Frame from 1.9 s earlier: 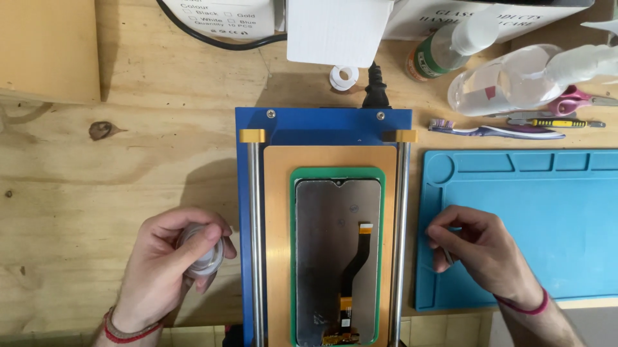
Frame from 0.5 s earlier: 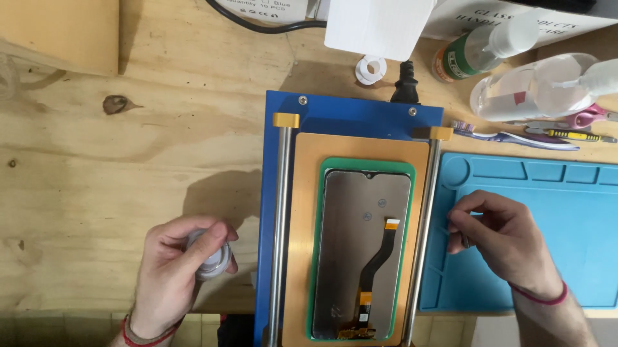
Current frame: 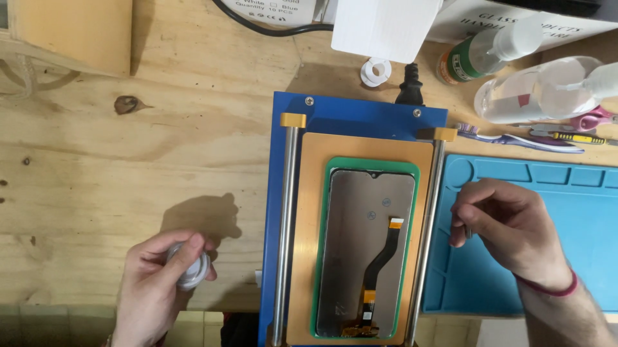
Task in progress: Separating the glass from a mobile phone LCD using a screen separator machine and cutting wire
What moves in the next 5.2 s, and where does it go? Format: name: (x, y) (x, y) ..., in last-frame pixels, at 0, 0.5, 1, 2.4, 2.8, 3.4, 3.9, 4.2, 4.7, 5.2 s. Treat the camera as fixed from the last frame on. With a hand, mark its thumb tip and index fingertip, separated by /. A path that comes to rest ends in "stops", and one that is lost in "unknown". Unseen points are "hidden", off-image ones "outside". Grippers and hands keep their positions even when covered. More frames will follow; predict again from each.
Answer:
white plastic spool of cutting wire: (188, 266) (177, 267) (179, 253) (233, 232) (239, 231) (226, 239) (209, 254) (191, 265) (168, 269) (168, 263)
small metal rod wire handle: (467, 230) (447, 227) (443, 240) (469, 265) (473, 267) (478, 258) (471, 246) (471, 236) (459, 232) (449, 242)
left hand: (198, 241)/(208, 243) (185, 240)/(197, 247) (185, 230)/(197, 232) (254, 214)/(259, 220) (261, 209)/(264, 216) (244, 217)/(248, 225) (218, 234)/(226, 235) (199, 244)/(206, 242) (173, 246)/(184, 250) (170, 238)/(179, 241)
right hand: (462, 209)/(460, 216) (452, 220)/(441, 214) (447, 228)/(439, 233) (460, 241)/(458, 250) (464, 242)/(462, 251) (469, 232)/(465, 240) (459, 221)/(458, 232) (456, 210)/(458, 221) (455, 219)/(449, 222) (442, 226)/(442, 233)

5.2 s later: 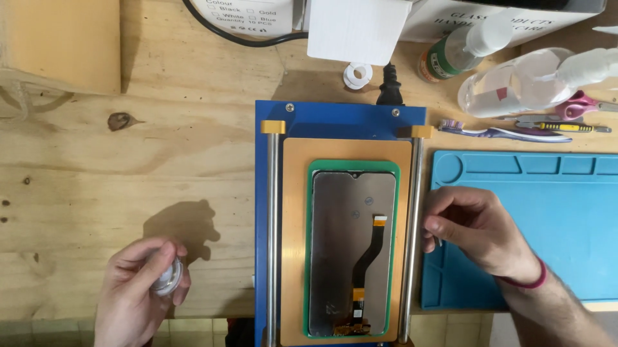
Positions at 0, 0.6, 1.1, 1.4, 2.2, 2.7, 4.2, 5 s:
white plastic spool of cutting wire: (165, 274) (185, 261) (209, 245) (225, 241) (223, 250) (209, 262) (169, 277) (204, 252)
small metal rod wire handle: (437, 239) (441, 248) (457, 259) (466, 265) (474, 259) (454, 245) (433, 243) (453, 258)
left hand: (167, 250)/(175, 252) (194, 238)/(204, 245) (224, 225)/(230, 234) (240, 220)/(244, 226) (240, 232)/(246, 239) (221, 242)/(230, 246) (176, 256)/(184, 254) (210, 238)/(216, 229)
right hand: (429, 224)/(430, 231) (435, 229)/(435, 238) (448, 237)/(448, 245) (454, 242)/(453, 251) (465, 235)/(464, 244) (444, 224)/(445, 231) (428, 228)/(426, 234) (447, 237)/(446, 243)

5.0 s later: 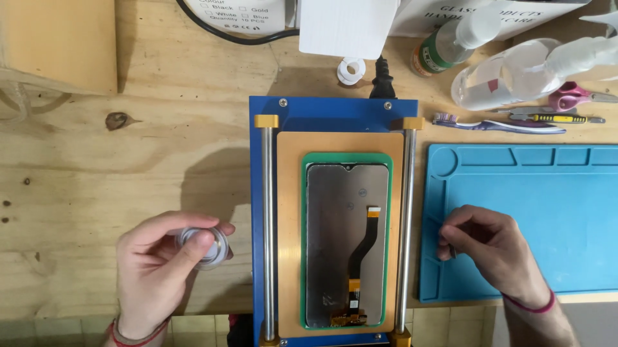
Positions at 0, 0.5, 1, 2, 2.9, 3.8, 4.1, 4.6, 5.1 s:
white plastic spool of cutting wire: (205, 248) (218, 246) (224, 255) (181, 282) (165, 276) (199, 265) (221, 265) (234, 262) (224, 269)
small metal rod wire handle: (452, 251) (465, 260) (474, 256) (447, 231) (432, 248) (446, 271) (455, 275) (456, 276) (459, 272)
left hand: (210, 235)/(216, 225) (243, 235)/(242, 232) (245, 232)/(248, 236) (194, 262)/(194, 258) (179, 257)/(179, 252) (200, 248)/(210, 245) (233, 269)/(233, 244) (250, 243)/(250, 240) (236, 249)/(235, 250)
right hand: (446, 231)/(445, 236) (456, 237)/(455, 247) (465, 232)/(465, 241) (436, 214)/(437, 219) (423, 233)/(422, 240) (439, 246)/(439, 253) (449, 251)/(447, 256) (451, 251)/(449, 259) (452, 246)/(453, 255)

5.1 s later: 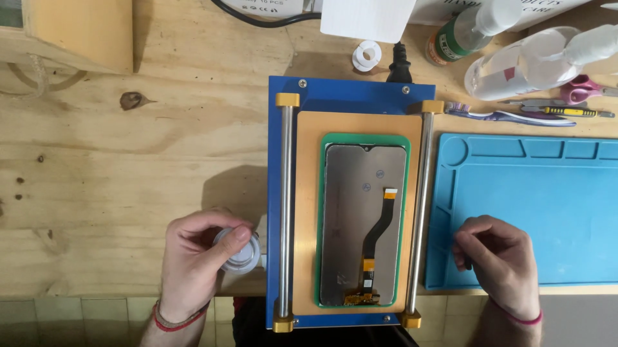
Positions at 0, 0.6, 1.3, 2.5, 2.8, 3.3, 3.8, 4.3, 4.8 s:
white plastic spool of cutting wire: (238, 250) (212, 262) (196, 268) (238, 249) (243, 251) (235, 255) (218, 268) (206, 279) (195, 282)
small metal rod wire handle: (466, 260) (432, 243) (425, 241) (446, 270) (450, 269) (455, 258) (441, 247) (432, 241) (428, 245)
left hand: (250, 230)/(248, 231) (219, 243)/(219, 236) (186, 253)/(192, 245) (247, 234)/(257, 233) (259, 229)/(261, 232) (251, 231)/(254, 234) (231, 246)/(234, 243) (217, 257)/(224, 259) (204, 260)/(213, 263)
right hand: (460, 235)/(460, 244) (437, 223)/(435, 222) (428, 222)/(426, 228) (447, 245)/(444, 255) (451, 245)/(448, 253) (456, 234)/(453, 242) (442, 222)/(441, 231) (431, 220)/(430, 224) (428, 224)/(424, 231)

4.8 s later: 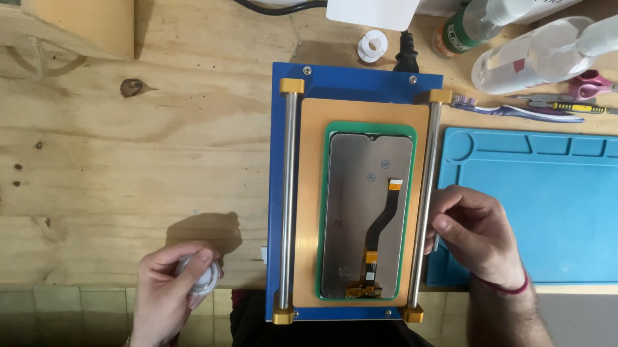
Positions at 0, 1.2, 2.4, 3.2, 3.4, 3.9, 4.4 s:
white plastic spool of cutting wire: (198, 275) (234, 246) (229, 256) (197, 271) (195, 271) (205, 266) (221, 256)
small metal rod wire handle: (436, 241) (447, 263) (449, 249) (438, 239) (437, 241) (435, 243) (442, 254)
left hand: (207, 253)/(216, 256) (248, 225)/(249, 226) (243, 234)/(249, 240) (209, 248)/(217, 255) (207, 249)/(215, 254) (216, 242)/(226, 245) (233, 235)/(242, 239)
right hand: (437, 220)/(432, 226) (448, 240)/(446, 250) (449, 225)/(448, 237) (436, 221)/(436, 226) (436, 223)/(433, 227) (435, 226)/(433, 231) (443, 230)/(438, 241)

